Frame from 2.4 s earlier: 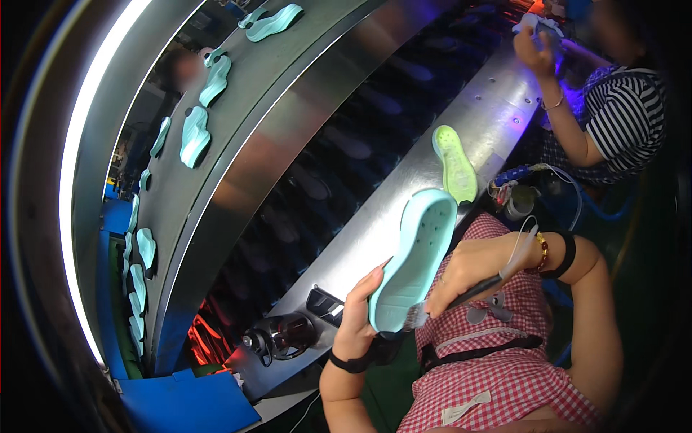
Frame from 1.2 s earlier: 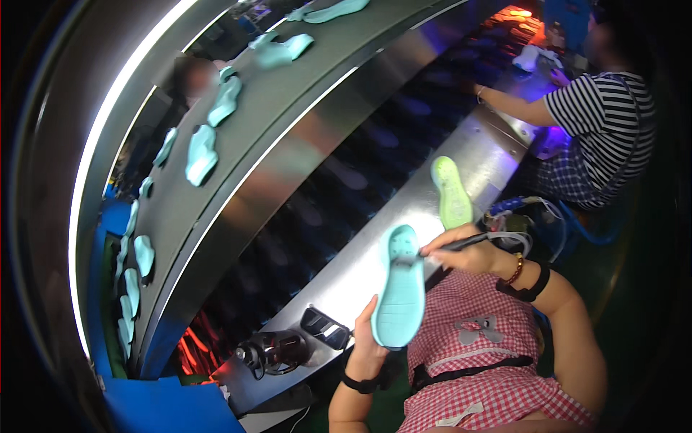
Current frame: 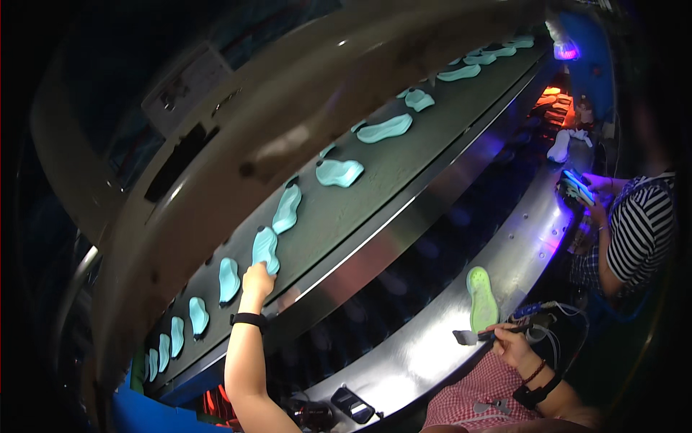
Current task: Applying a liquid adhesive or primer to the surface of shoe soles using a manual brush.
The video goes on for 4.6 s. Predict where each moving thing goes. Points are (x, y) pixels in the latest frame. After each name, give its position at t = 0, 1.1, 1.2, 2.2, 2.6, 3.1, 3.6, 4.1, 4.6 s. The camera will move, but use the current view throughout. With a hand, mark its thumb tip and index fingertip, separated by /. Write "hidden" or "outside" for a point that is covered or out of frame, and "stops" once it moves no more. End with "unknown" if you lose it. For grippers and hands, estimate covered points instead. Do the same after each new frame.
black-handled glue brush: (489, 334) (457, 311) (460, 312) (480, 314) (473, 323) (463, 326) (475, 352) (472, 346) (487, 355)
light blue shoe sole: (265, 250) (237, 300) stops
light blue shoe sole: (287, 208) (332, 220) (328, 215) (391, 383) (457, 350) (457, 360) (432, 362) (438, 356) (411, 365)
left hand: (274, 276)/(264, 263) (328, 233)/(322, 223) (328, 240)/(321, 231) (382, 381)/(388, 362) (438, 354)/(438, 327) (420, 361)/(447, 339) (393, 366)/(423, 343) (400, 363)/(419, 338) (372, 383)/(398, 346)
right hand: (498, 330)/(490, 329) (463, 307)/(453, 306) (464, 309)/(454, 308) (479, 318)/(474, 313) (474, 326)/(467, 320) (463, 329)/(457, 326) (469, 365)/(461, 362) (465, 363)/(458, 359) (481, 367)/(472, 364)

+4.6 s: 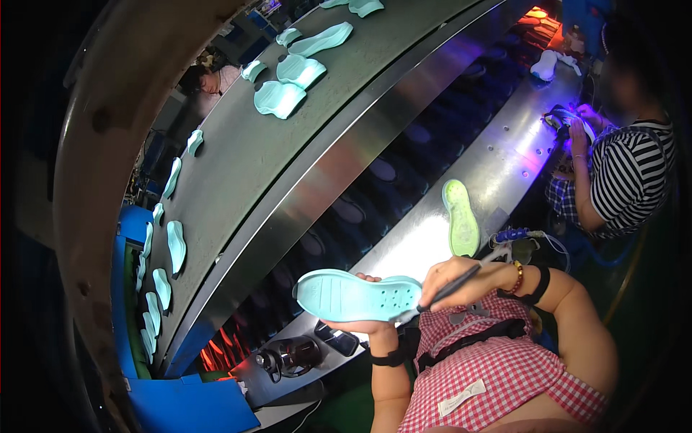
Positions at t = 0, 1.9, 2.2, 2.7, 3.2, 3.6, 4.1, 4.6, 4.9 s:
black-handled glue brush: (444, 292) (466, 289) (447, 286) (443, 279) (468, 287) (446, 271) (456, 285) (471, 290) (478, 282)
light blue shoe sole: (359, 298) (410, 296) (397, 305) (395, 294) (377, 295) (373, 284) (370, 270) (407, 257) (441, 268)
left hand: (321, 317)/(345, 274) (372, 324)/(394, 305) (348, 306)/(377, 271) (341, 307)/(375, 269) (328, 316)/(356, 271) (335, 309)/(357, 263) (357, 299)/(372, 265) (375, 276)/(401, 259) (410, 272)/(429, 265)
right hand: (437, 307)/(426, 302) (467, 301)/(452, 296) (448, 300)/(437, 292) (441, 303)/(432, 296) (458, 302)/(447, 297) (445, 277)/(434, 275) (448, 306)/(436, 301) (466, 310)/(454, 310) (481, 289)/(463, 295)

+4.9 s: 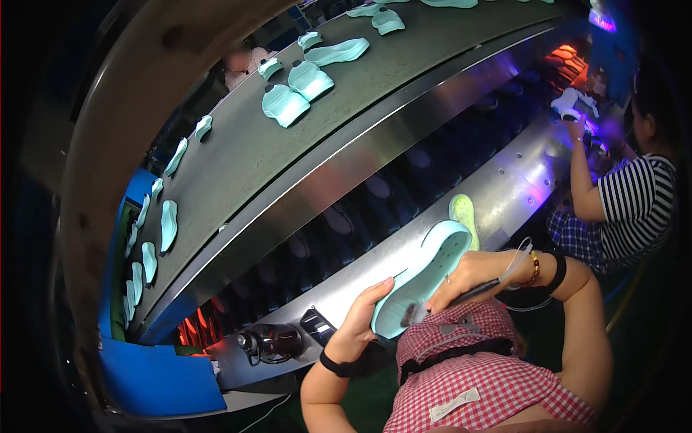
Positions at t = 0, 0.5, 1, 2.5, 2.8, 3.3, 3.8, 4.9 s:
black-handled glue brush: (456, 299) (466, 279) (464, 234) (473, 239) (466, 235) (461, 229) (441, 245) (435, 252)
light blue shoe sole: (421, 279) (419, 282) (423, 265) (199, 191) stops
light blue shoe sole: (284, 105) (284, 105) (284, 105) (272, 136) (264, 224) (223, 319) (410, 271) (409, 273)
left hand: (389, 279)/(410, 276) (389, 283)/(406, 280) (401, 277)/(421, 271) (286, 160)/(274, 161) (265, 283)/(264, 262) (276, 354)/(278, 326) (358, 266)/(393, 248) (354, 274)/(381, 246)
right hand: (458, 307)/(439, 310) (475, 290)/(458, 291) (454, 243)/(447, 240) (473, 243)/(467, 235) (465, 241)/(461, 233) (459, 231)/(455, 226) (439, 250)/(433, 242) (430, 279)/(420, 272)

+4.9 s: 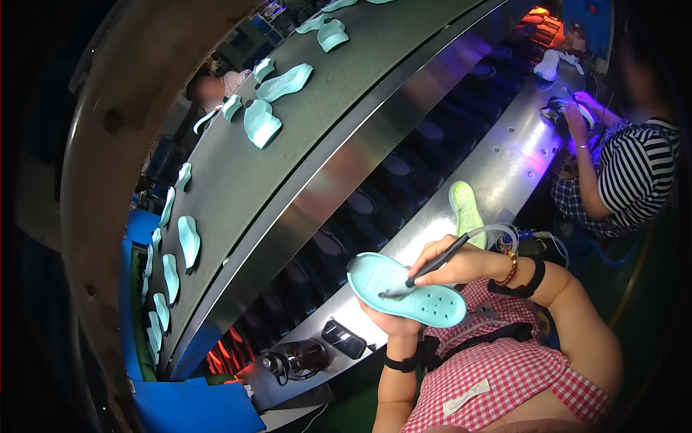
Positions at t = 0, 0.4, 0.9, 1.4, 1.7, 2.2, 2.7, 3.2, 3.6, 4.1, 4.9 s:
black-handled glue brush: (427, 268) (453, 295) (452, 285) (448, 281) (464, 286) (475, 264) (456, 260) (461, 294) (483, 266) (462, 263) (488, 288)
light blue shoe sole: (405, 292) (369, 297) (367, 296) (393, 261) (443, 272) (428, 284) (423, 289) (394, 286) (389, 289) (390, 257) (396, 245)
left hand: (352, 298)/(375, 266) (325, 318)/(345, 274) (317, 316)/(340, 270) (371, 291)/(395, 267) (407, 287)/(430, 277) (386, 309)/(410, 298) (370, 291)/(398, 258) (350, 304)/(385, 261) (337, 312)/(359, 266) (369, 297)/(388, 254) (375, 276)/(394, 246)
right hand: (426, 298)/(415, 292) (444, 309)/(430, 303) (448, 299)/(434, 293) (450, 302)/(437, 296) (467, 300)/(451, 300) (477, 280)/(464, 277) (451, 278)/(442, 269) (458, 309)/(446, 301) (472, 289)/(459, 284) (460, 280)/(449, 277) (482, 301)/(468, 297)

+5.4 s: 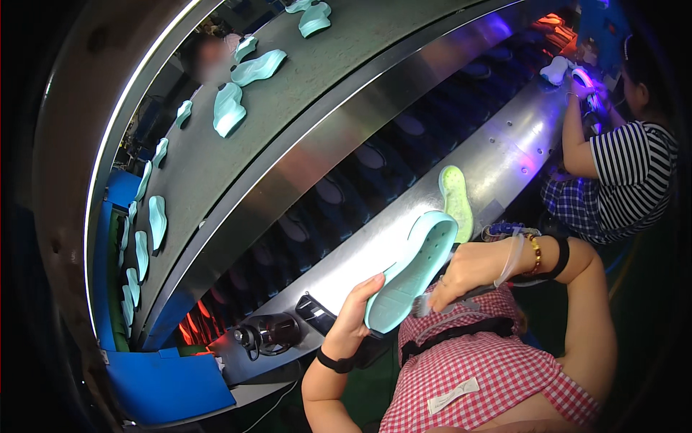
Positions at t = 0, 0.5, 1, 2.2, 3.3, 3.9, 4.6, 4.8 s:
black-handled glue brush: (460, 294) (470, 268) (441, 214) (452, 211) (456, 202) (441, 205) (421, 270) (447, 278)
light blue shoe sole: (411, 272) (396, 273) (403, 264) (225, 122) (170, 202) stops
light blue shoe sole: (228, 109) (228, 109) (228, 109) (228, 109) (270, 190) (317, 290) (397, 265) (391, 275)
left hand: (378, 275)/(399, 270) (370, 280)/(389, 272) (379, 275)/(400, 264) (224, 140)/(207, 119) (224, 241)/(229, 222) (274, 289)/(304, 262) (358, 266)/(384, 240) (345, 274)/(375, 248)
right hand: (457, 299)/(439, 305) (464, 281)/(444, 278) (430, 227)/(423, 220) (459, 212)/(447, 210) (455, 208)/(449, 199) (443, 209)/(435, 203) (419, 282)/(409, 273) (444, 293)/(431, 287)

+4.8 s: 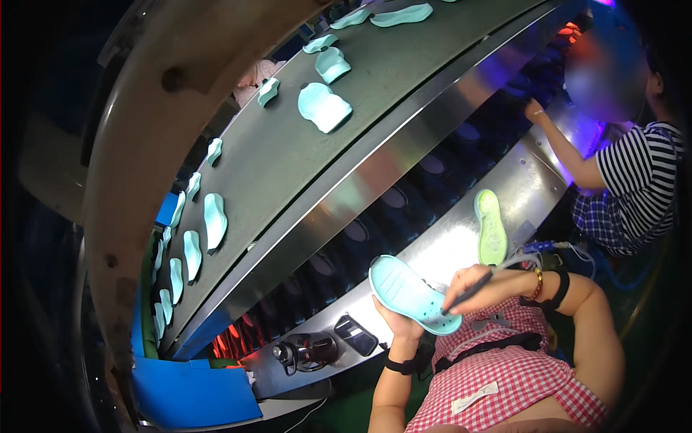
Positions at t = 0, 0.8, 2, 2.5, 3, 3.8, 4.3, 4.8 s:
black-handled glue brush: (461, 298) (442, 285) (449, 298) (443, 288) (460, 300) (490, 303) (463, 323) (455, 315)
light blue shoe sole: (413, 296) (415, 279) (362, 302) (360, 294) (410, 268) (404, 305) (393, 299) (380, 298)
left hand: (372, 294)/(400, 271) (380, 280)/(412, 255) (324, 325)/(345, 279) (327, 318)/(348, 271) (380, 286)/(408, 275) (353, 305)/(388, 294) (351, 306)/(381, 272) (335, 313)/(359, 271)
right hand: (457, 312)/(446, 306) (438, 301)/(429, 295) (439, 315)/(426, 306) (435, 296)/(424, 290) (448, 320)/(434, 315) (476, 324)/(460, 319) (450, 332)/(442, 326) (449, 324)/(438, 320)

